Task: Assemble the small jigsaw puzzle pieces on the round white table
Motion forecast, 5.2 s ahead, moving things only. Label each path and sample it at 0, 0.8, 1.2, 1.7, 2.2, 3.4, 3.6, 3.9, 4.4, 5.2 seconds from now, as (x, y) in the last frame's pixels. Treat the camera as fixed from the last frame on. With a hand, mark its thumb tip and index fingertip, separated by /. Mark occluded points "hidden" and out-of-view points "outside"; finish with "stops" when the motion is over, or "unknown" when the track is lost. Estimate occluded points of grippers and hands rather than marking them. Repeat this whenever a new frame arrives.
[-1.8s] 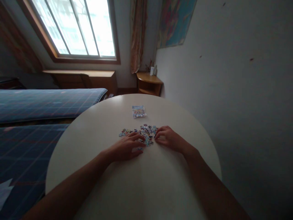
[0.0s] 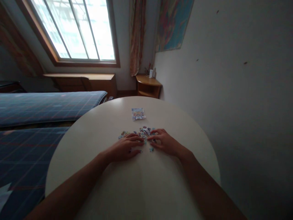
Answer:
left hand: (139, 151)/(146, 146) (141, 149)/(146, 146) (141, 148)/(145, 148) (139, 154)/(138, 152) (138, 148)/(139, 149) (134, 143)/(134, 144) (132, 141)/(135, 141) (131, 140)/(135, 138) (136, 144)/(138, 144) (135, 143)/(137, 143)
right hand: (151, 144)/(148, 140) (150, 142)/(146, 138) (148, 143)/(146, 140) (145, 148)/(144, 143) (143, 149)/(142, 147) (147, 144)/(147, 143) (147, 142)/(146, 141) (143, 145)/(140, 140) (141, 152)/(140, 145) (142, 141)/(142, 142)

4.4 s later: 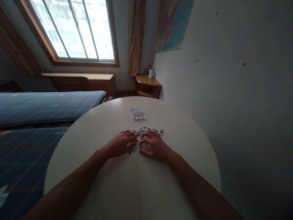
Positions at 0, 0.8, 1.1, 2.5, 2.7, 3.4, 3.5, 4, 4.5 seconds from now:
blue patterned puzzle piece: hidden hidden (154, 143) (156, 149) stops
left hand: (136, 144)/(138, 144) (135, 143)/(138, 144) (143, 155)/(151, 149) (146, 167)/(155, 154) (148, 169)/(155, 154) stops
right hand: (141, 152)/(140, 145) (143, 142)/(142, 143) (155, 142)/(154, 144) (158, 151)/(157, 152) (157, 152)/(157, 151) (156, 152)/(156, 151) (156, 152)/(155, 151) (157, 149)/(156, 149) (156, 151)/(155, 149)

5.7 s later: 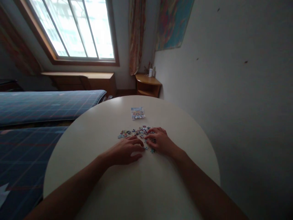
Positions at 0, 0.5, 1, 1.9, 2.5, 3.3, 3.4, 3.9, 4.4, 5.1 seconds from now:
left hand: (141, 156)/(146, 153) (139, 150)/(140, 151) (139, 154)/(143, 153) (139, 157)/(144, 155) (139, 157)/(144, 155) (139, 156)/(145, 155) (139, 157)/(144, 155) (139, 157)/(144, 155) (138, 156)/(144, 155) (137, 152)/(141, 153)
right hand: (147, 142)/(145, 139) (148, 143)/(145, 140) (145, 145)/(144, 143) (146, 144)/(144, 145) (146, 145)/(143, 146) (143, 145)/(141, 140) (144, 145)/(141, 140) (145, 146)/(142, 141) (144, 145)/(141, 139) (146, 147)/(142, 141)

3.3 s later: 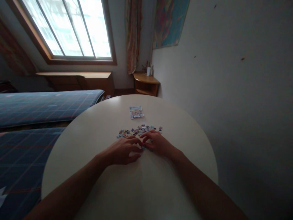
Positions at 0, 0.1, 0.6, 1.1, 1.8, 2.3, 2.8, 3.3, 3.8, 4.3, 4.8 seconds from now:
left hand: (139, 156)/(144, 154) (138, 156)/(143, 154) (138, 156)/(143, 154) (137, 155)/(143, 154) (136, 151)/(140, 152) (137, 151)/(141, 151) (139, 145)/(139, 145) stops

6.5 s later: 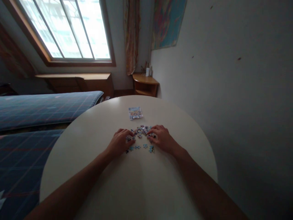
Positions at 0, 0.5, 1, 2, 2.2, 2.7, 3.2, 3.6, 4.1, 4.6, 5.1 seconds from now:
pale blue-white puzzle piece: hidden (138, 138) (140, 139) (139, 141) (140, 142) (141, 144) (142, 144) (142, 145) stops
left hand: (134, 140)/(133, 137) (137, 139)/(137, 138) (137, 139)/(140, 139) (138, 142)/(140, 140) (138, 142)/(140, 141) (139, 144)/(141, 142) (139, 143)/(142, 142) (140, 143)/(142, 144) (141, 143)/(142, 145) (142, 149)/(142, 148) (139, 148)/(143, 144)
right hand: (149, 138)/(147, 135) (141, 139)/(139, 137) (143, 139)/(141, 137) (146, 147)/(146, 145) (146, 147)/(146, 145) (146, 147)/(146, 145) (146, 147)/(146, 145) (146, 147)/(145, 145) (147, 147)/(145, 146) (147, 146)/(146, 147) (152, 143)/(151, 143)

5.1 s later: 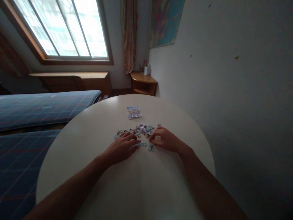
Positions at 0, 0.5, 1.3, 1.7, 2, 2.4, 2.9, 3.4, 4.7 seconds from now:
multicolored puzzle piece: hidden hidden hidden (151, 139) (150, 139) (147, 142) (146, 142) (146, 144) (149, 146)
left hand: (138, 147)/(142, 143) (142, 150)/(144, 149) (140, 146)/(141, 148) (133, 151)/(133, 147) (134, 151)/(132, 149) (138, 145)/(137, 146) (141, 148)/(144, 145) (144, 149)/(146, 146) (145, 148)/(148, 148)
right hand: (151, 142)/(150, 142) (152, 152)/(151, 146) (152, 151)/(152, 145) (153, 137)/(154, 137) (152, 139)/(152, 139) (148, 143)/(147, 143) (149, 142)/(146, 143) (149, 145)/(146, 145) (152, 148)/(149, 147)

